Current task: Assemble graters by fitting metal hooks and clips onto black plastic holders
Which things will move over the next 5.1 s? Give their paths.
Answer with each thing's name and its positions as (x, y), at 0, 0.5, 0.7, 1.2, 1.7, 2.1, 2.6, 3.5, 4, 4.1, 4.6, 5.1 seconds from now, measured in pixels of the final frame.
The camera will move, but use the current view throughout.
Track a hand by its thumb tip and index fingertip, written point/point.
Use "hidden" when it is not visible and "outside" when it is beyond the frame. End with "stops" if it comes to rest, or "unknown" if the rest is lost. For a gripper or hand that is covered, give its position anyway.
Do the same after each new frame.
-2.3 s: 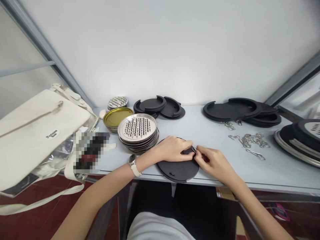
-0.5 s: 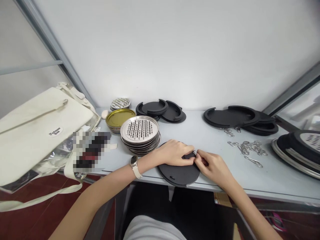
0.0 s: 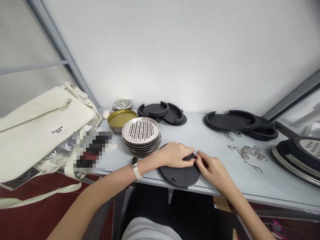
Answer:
right hand: (196, 157)/(200, 165) (196, 155)/(198, 163) (196, 156)/(201, 165) (196, 157)/(202, 166) (195, 157)/(201, 166) (196, 157)/(202, 166) (196, 157)/(202, 166) (196, 159)/(204, 167) (199, 160)/(208, 170) (198, 159)/(205, 168) (196, 158)/(203, 166) (196, 160)/(204, 170)

